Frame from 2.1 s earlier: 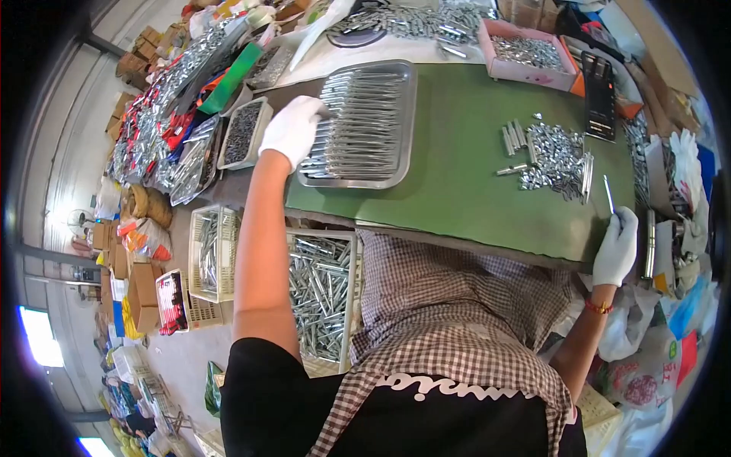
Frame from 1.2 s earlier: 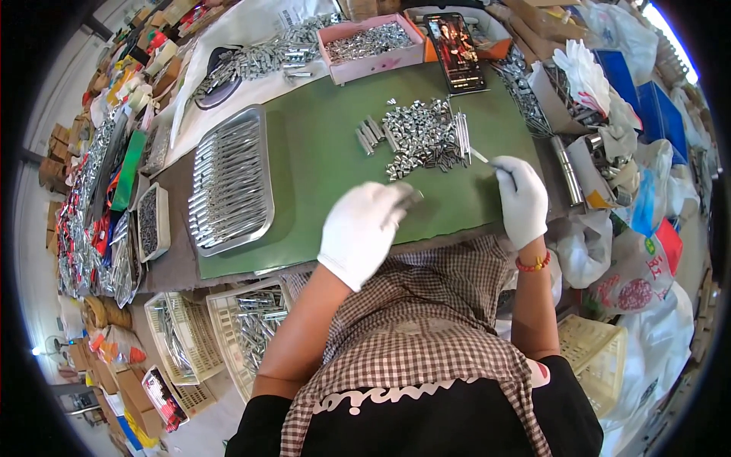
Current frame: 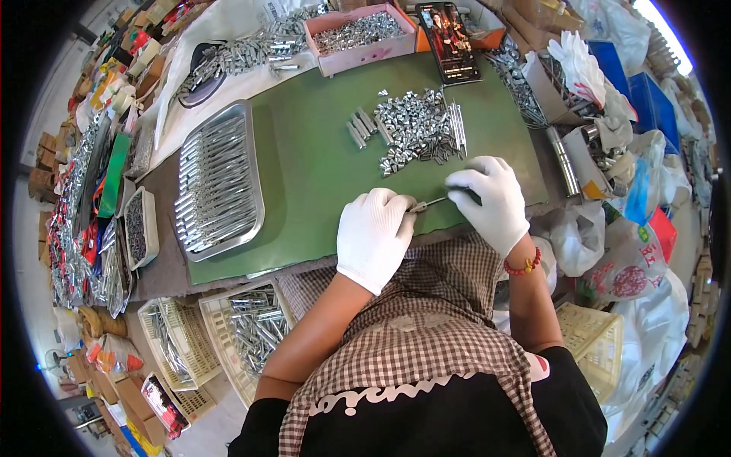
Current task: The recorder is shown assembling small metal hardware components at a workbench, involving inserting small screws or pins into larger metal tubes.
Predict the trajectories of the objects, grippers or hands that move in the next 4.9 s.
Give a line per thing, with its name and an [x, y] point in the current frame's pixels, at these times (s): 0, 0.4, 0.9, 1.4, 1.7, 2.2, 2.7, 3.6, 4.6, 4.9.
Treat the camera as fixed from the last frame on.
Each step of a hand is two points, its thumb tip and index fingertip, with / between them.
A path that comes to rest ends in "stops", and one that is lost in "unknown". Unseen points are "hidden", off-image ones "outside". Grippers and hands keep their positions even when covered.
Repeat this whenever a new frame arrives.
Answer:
thin metal rod: [440, 200] [444, 197] [451, 194] [447, 196] [442, 197] hidden hidden hidden [455, 191] [456, 185]
thick steel cylinder tool: [562, 161] [562, 161] [562, 161] [562, 161] [562, 161] [562, 161] [562, 161] [562, 161] [442, 217] [446, 219]
right hand: [458, 189]/[456, 184] [446, 160]/[446, 156] [474, 151]/[472, 148] [461, 162]/[460, 161] [449, 195]/[440, 184] [426, 205]/[425, 204] [431, 202]/[426, 195] [426, 205]/[423, 198] [467, 234]/[462, 192] [451, 238]/[461, 190]

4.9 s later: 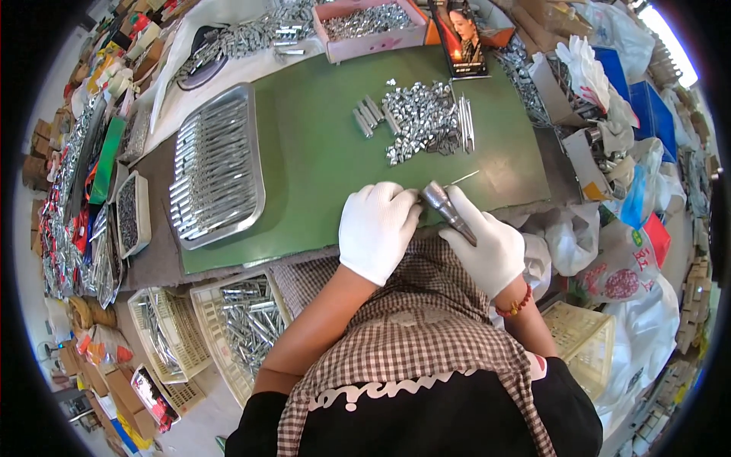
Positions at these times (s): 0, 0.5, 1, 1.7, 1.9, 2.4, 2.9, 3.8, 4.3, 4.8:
short metal tube: [420, 199] [423, 199] [426, 197] [241, 150] [198, 143] [187, 151] hidden hidden hidden hidden
thin metal rod: [460, 179] [455, 183] [457, 182] [270, 130] [225, 123] [212, 141] hidden hidden hidden hidden
short metal tube: [362, 122] [362, 122] [362, 122] [362, 122] [362, 122] [362, 122] [359, 127] [385, 171] [425, 195] [429, 194]
thin metal rod: hidden hidden [480, 110] [513, 145] [509, 147] [510, 148] [501, 147] [475, 166] [447, 193] [446, 192]
thick steel cylinder tool: [449, 213] [543, 144] [557, 159] stops
left hand: [414, 209]/[413, 199] [414, 210]/[414, 202] [416, 208]/[418, 196] [369, 179]/[360, 177] [211, 147]/[207, 142] [191, 156]/[195, 152] [341, 136]/[350, 129] [375, 178]/[373, 171] [420, 202]/[417, 195] [420, 206]/[421, 196]
right hand: [452, 232]/[466, 184] [533, 139]/[539, 122] [482, 118]/[489, 113] [517, 156]/[519, 143] [517, 160]/[517, 146] [516, 162]/[517, 148] [509, 163]/[511, 152] [494, 179]/[491, 169] [467, 195]/[463, 188] [459, 190]/[456, 185]

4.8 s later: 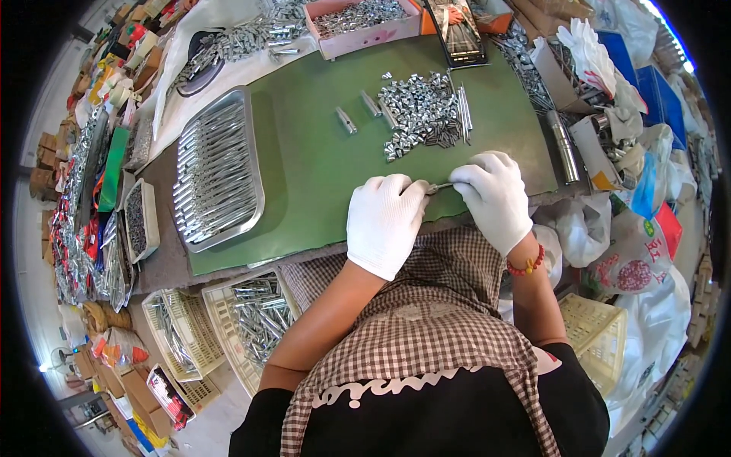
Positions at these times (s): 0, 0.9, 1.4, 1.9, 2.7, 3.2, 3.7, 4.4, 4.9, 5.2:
thin metal rod: [448, 185] [446, 182] hidden hidden [455, 181] [462, 169] [455, 172] [462, 172] [464, 168] [468, 184]
thin metal rod: hidden hidden hidden hidden hidden hidden hidden [474, 100] [497, 108] [496, 107]
thick steel cylinder tool: [563, 147] [563, 147] [563, 147] [563, 147] [486, 187] [470, 198] [490, 183] [568, 149] stops
left hand: [422, 201]/[422, 191] [423, 199]/[422, 191] [421, 201]/[415, 196] [421, 201]/[417, 194] [421, 198]/[418, 191] [423, 201]/[420, 192] [422, 200]/[417, 194] [424, 198]/[424, 184] [437, 199]/[435, 190] [428, 195]/[430, 188]
right hand: [462, 183]/[459, 178] [461, 178]/[456, 170] [436, 192]/[433, 188] [437, 194]/[434, 188] [484, 207]/[494, 161] [459, 229]/[469, 177] [486, 206]/[501, 161] [478, 112]/[492, 109] [510, 131]/[513, 123] [511, 131]/[511, 121]

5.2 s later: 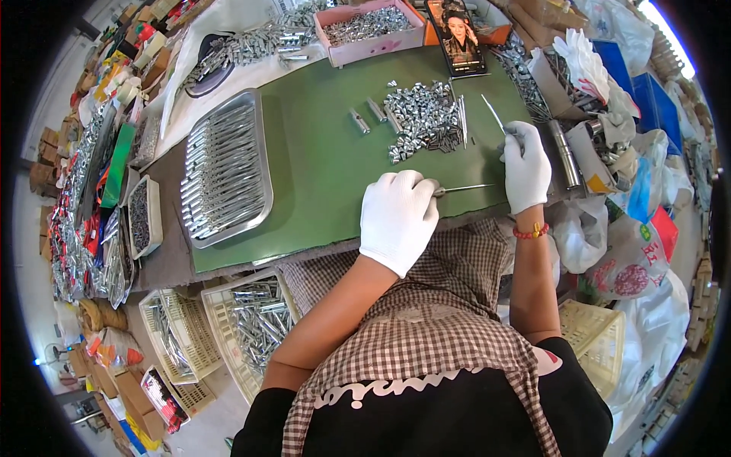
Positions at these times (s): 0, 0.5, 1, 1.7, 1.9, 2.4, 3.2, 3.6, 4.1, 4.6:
short metal tube: [439, 192] [448, 199] [453, 201] [192, 158] [198, 158] hidden hidden hidden hidden hidden
thin metal rod: [468, 187] [474, 197] [476, 197] [218, 147] [225, 146] hidden hidden hidden hidden hidden
short metal tube: [360, 121] [360, 121] [360, 121] [360, 121] [360, 121] [360, 121] [356, 142] [426, 194] [433, 191] [433, 192]
thin metal rod: [495, 115] [490, 118] [488, 118] [491, 117] [494, 118] [483, 120] [511, 145] [469, 150] [451, 188] [460, 186]
left hand: [430, 199]/[432, 191] [442, 203]/[442, 197] [446, 207]/[445, 200] [191, 161]/[192, 155] [197, 165]/[201, 160] [203, 157]/[195, 157] [345, 146]/[345, 140] [414, 206]/[412, 194] [425, 201]/[423, 192] [423, 202]/[423, 194]
right hand: [509, 138]/[508, 129] [506, 141]/[507, 131] [506, 140]/[506, 131] [511, 138]/[509, 131] [513, 138]/[512, 130] [504, 141]/[504, 132] [512, 142]/[510, 127] [482, 165]/[475, 150] [466, 187]/[464, 182] [478, 158]/[477, 153]

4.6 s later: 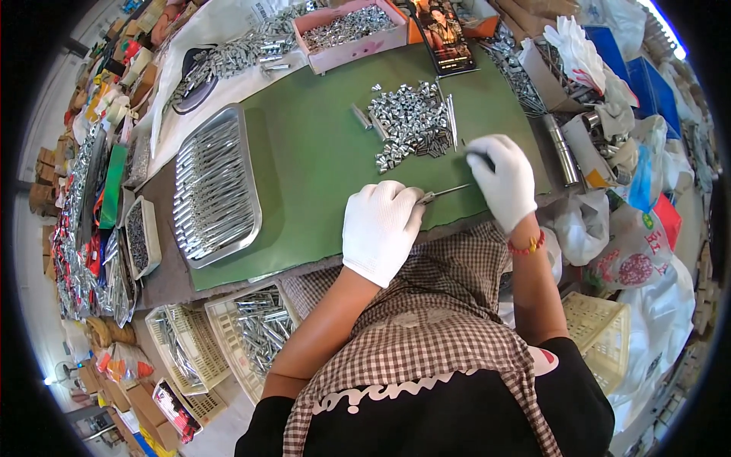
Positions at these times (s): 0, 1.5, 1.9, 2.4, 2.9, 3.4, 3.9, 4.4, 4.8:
short metal tube: [425, 198] [424, 196] [427, 196] [426, 195] [424, 195] [425, 198] [425, 197] [268, 178] [187, 174]
thin metal rod: [452, 190] hidden [459, 184] [457, 184] [455, 183] [458, 184] [455, 185] [295, 156] [213, 150]
thick steel cylinder tool: [561, 150] [561, 150] [554, 143] [473, 208] [500, 172] [563, 149] stops
right hand: [470, 159]/[469, 154] [452, 197]/[443, 179] [549, 151]/[558, 125] [464, 231]/[473, 184] [494, 195]/[511, 151] [469, 124]/[478, 116] [475, 123]/[487, 120] [486, 125]/[494, 123] [484, 125]/[492, 123]

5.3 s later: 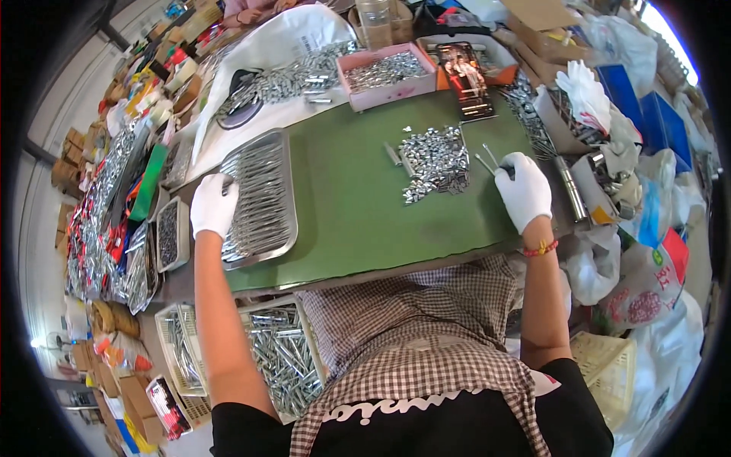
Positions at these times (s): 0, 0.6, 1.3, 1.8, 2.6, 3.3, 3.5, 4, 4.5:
short metal tube: [392, 154] [388, 163] [442, 225] [444, 228] [448, 229] [449, 229] [448, 227] hidden hidden
thin metal rod: [487, 166] [488, 174] [469, 221] [469, 224] [467, 226] [464, 226] [461, 224] hidden hidden
thin metal rod: [492, 158] [488, 170] [492, 175] stops
left hand: [235, 183]/[229, 183] [375, 161]/[378, 155] [432, 234]/[430, 228] [437, 237]/[435, 230] [441, 239]/[440, 227] [441, 239]/[439, 228] [440, 238]/[439, 229] [438, 240]/[433, 236] [439, 240]/[433, 235]
right hand: [500, 172]/[506, 169] [498, 195]/[502, 188] [489, 223]/[490, 219] [486, 224]/[487, 220] [478, 211]/[476, 206] [467, 195]/[464, 192] [469, 213]/[463, 210] [454, 229]/[451, 224] [459, 234]/[448, 221]

